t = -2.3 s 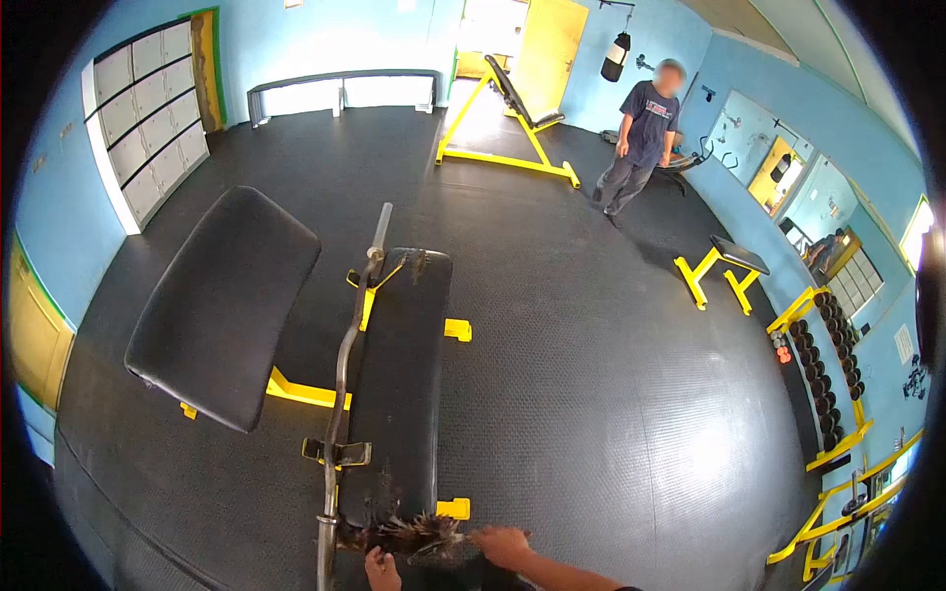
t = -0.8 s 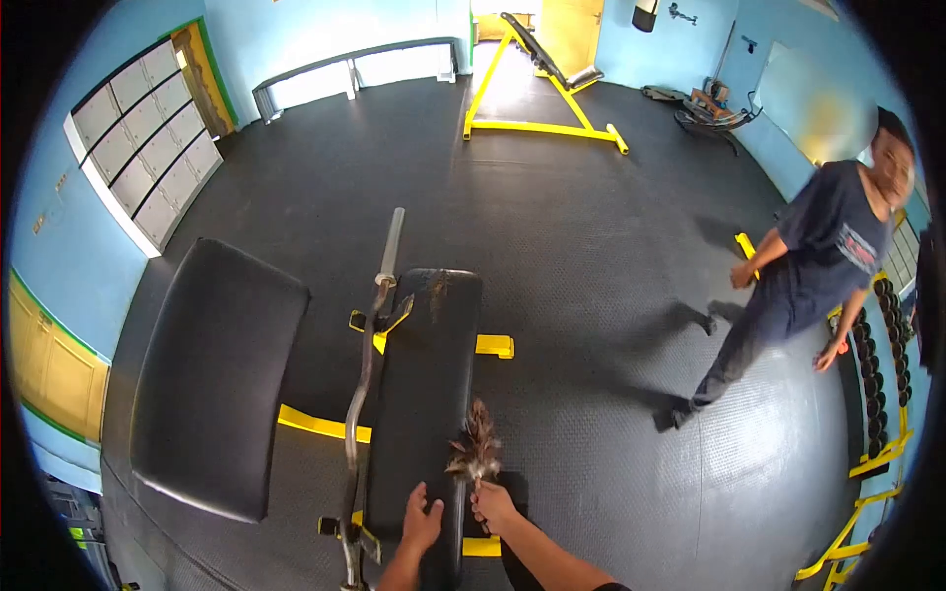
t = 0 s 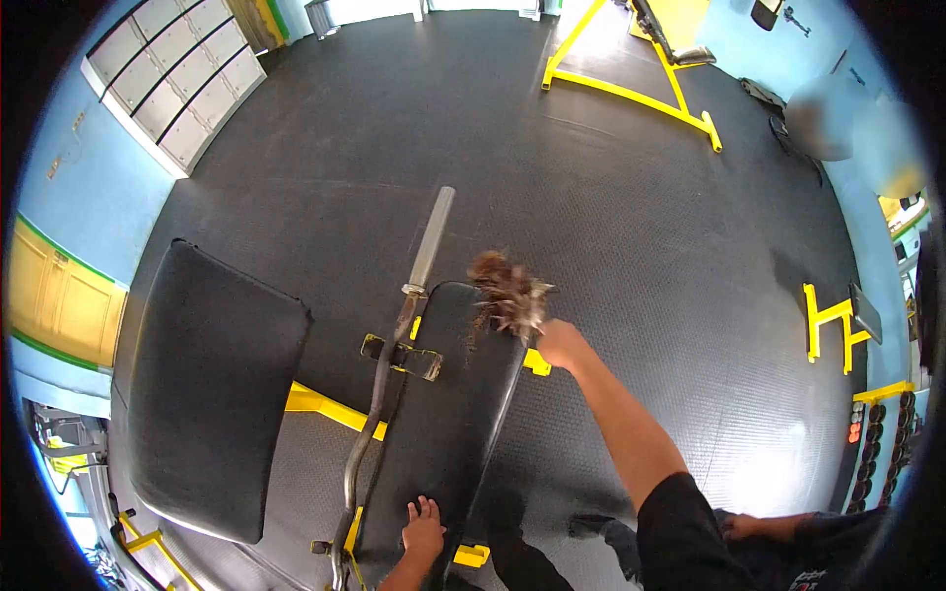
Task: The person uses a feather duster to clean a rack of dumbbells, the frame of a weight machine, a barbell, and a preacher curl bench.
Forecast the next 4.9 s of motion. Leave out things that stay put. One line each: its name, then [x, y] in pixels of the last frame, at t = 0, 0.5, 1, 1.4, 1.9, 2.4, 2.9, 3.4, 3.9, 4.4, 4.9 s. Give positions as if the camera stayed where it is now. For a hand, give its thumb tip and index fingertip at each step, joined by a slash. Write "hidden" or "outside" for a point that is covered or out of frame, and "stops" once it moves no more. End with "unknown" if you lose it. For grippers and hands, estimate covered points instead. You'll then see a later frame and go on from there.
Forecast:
brown feather duster: [511, 297] [493, 308] [523, 319] [478, 362] [438, 507] [424, 491] [409, 544] outside outside [326, 590] outside
left hand: [445, 530]/[429, 503] [444, 530]/[431, 502] [444, 530]/[430, 502] [444, 531]/[430, 502] [443, 542]/[429, 519] outside/[419, 588] outside outside outside outside outside
right hand: [541, 343]/[539, 341] [548, 384]/[542, 367] [552, 416]/[552, 390] [540, 451]/[537, 426] [520, 550]/[511, 532] [495, 556]/[491, 537] outside/[472, 588] outside outside outside outside

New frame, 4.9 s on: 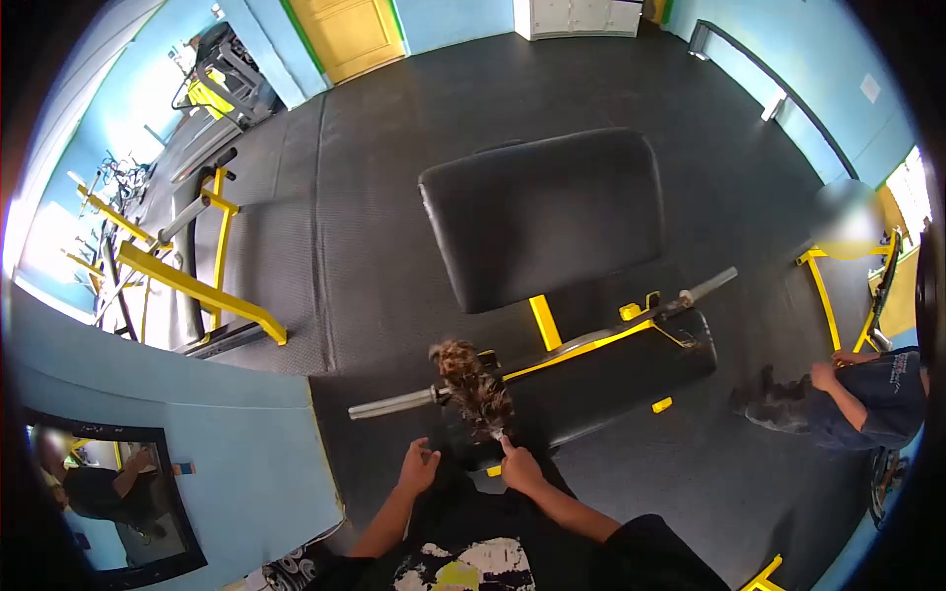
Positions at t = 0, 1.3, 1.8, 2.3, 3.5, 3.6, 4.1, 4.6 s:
brown feather duster: [477, 392] [403, 456] [424, 428] [494, 396] [576, 395] [575, 398] [558, 366] [728, 309]
left hand: [438, 454]/[423, 440] [356, 431]/[352, 419] [365, 430]/[363, 417] [396, 423]/[394, 411] [491, 427]/[485, 415] [489, 432]/[484, 420] [503, 414]/[495, 409] [573, 360]/[563, 353]
right hand: [503, 462]/[498, 443] [437, 482]/[435, 474] [447, 477]/[445, 466] [517, 464]/[517, 446] [576, 455]/[582, 435] [568, 462]/[572, 444] [591, 423]/[585, 408] [749, 361]/[742, 350]

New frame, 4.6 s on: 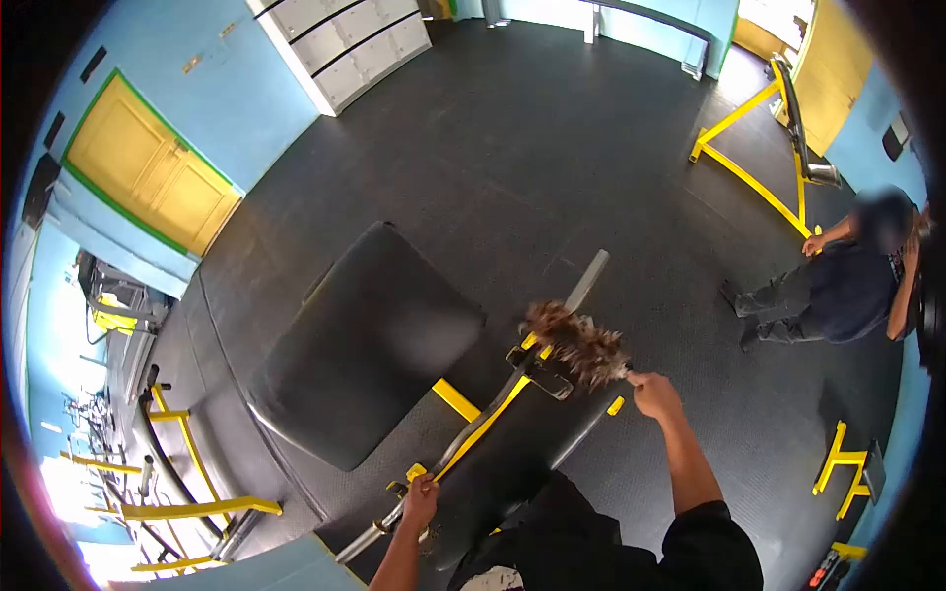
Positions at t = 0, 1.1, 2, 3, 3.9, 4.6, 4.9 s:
brown feather duster: [582, 347] [568, 356] [605, 313] [545, 237] [482, 256] [323, 414] [320, 418]
left hand: [437, 484]/[430, 478] [517, 444]/[508, 438] [606, 346]/[590, 340] [586, 270]/[578, 285] [494, 239]/[505, 260] [435, 300]/[461, 305] [439, 297]/[463, 299]
right hand: [635, 391]/[623, 379] [630, 387]/[618, 371] [641, 338]/[638, 343] [594, 204]/[583, 213] [420, 205]/[431, 226] [283, 386]/[284, 391] [290, 387]/[292, 388]

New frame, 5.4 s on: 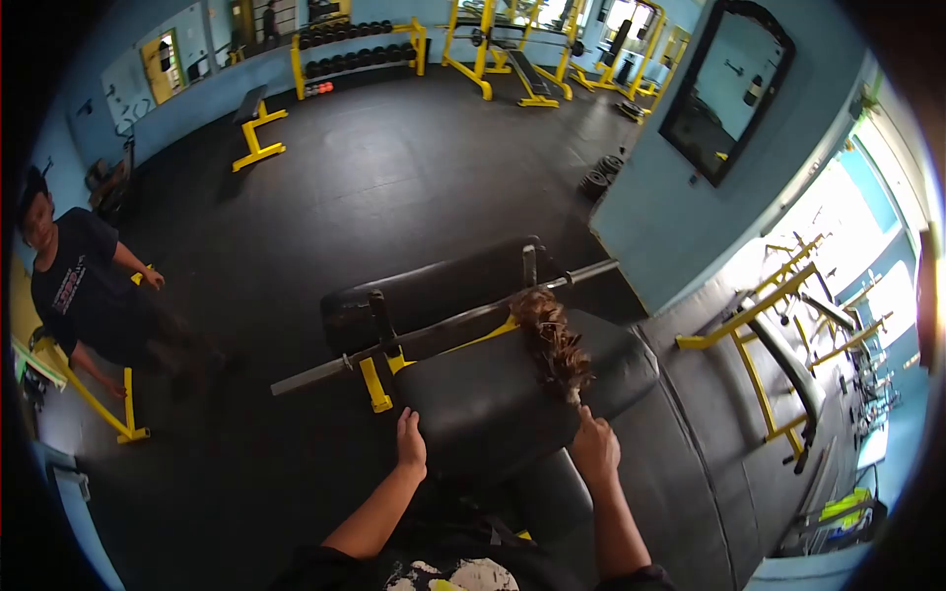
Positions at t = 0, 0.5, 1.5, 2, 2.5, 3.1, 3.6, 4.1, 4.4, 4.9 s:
brown feather duster: [554, 347] [620, 393] [582, 460] [536, 512] [441, 489] [516, 501] [562, 494] [635, 463] [593, 473] [565, 475]
left hand: [408, 409]/[411, 408] [469, 474]/[448, 432] [481, 490]/[456, 438] [415, 532]/[416, 534] [401, 526]/[403, 528] [406, 511]/[412, 512] [440, 521]/[439, 520] [532, 562]/[520, 557] [534, 564]/[519, 559] [552, 567]/[537, 561]
right hand: [581, 429]/[573, 414] [587, 487]/[596, 473] [495, 502]/[496, 495] [435, 554]/[437, 551] [448, 565]/[449, 557] [520, 563]/[524, 563] [582, 542]/[584, 536] [642, 511]/[641, 513] [608, 525]/[604, 523] [597, 523]/[593, 518]

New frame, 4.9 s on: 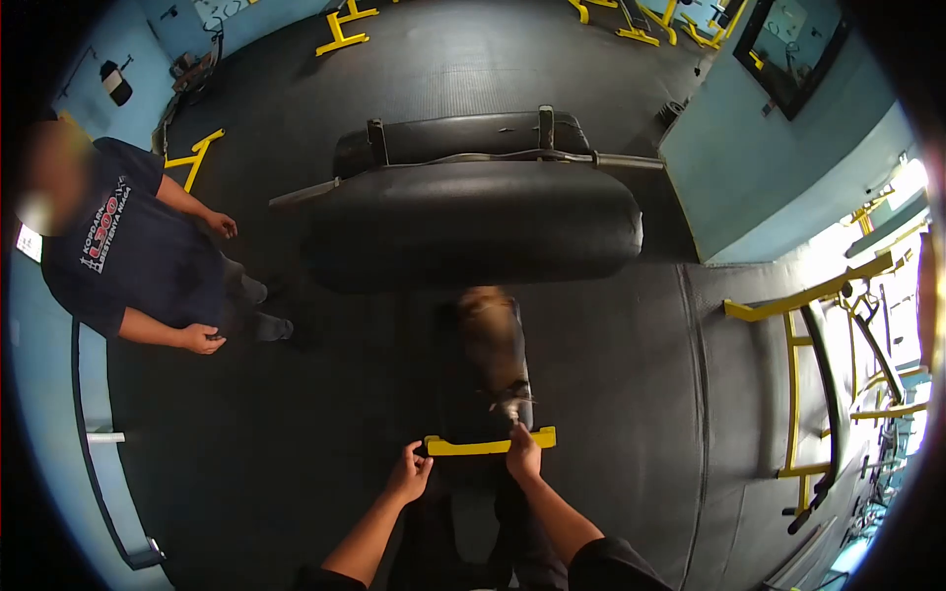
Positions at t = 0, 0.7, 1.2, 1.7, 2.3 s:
brown feather duster: [497, 355] [540, 344] [550, 392] [460, 464] [538, 460]
left hand: [430, 462]/[418, 445] [467, 474]/[451, 456] [432, 480]/[414, 462] [382, 496]/[370, 480] [445, 476]/[441, 455]
right hand: [512, 437]/[512, 431] [556, 435]/[559, 419] [515, 484]/[519, 468] [518, 496]/[516, 480] [471, 494]/[466, 493]

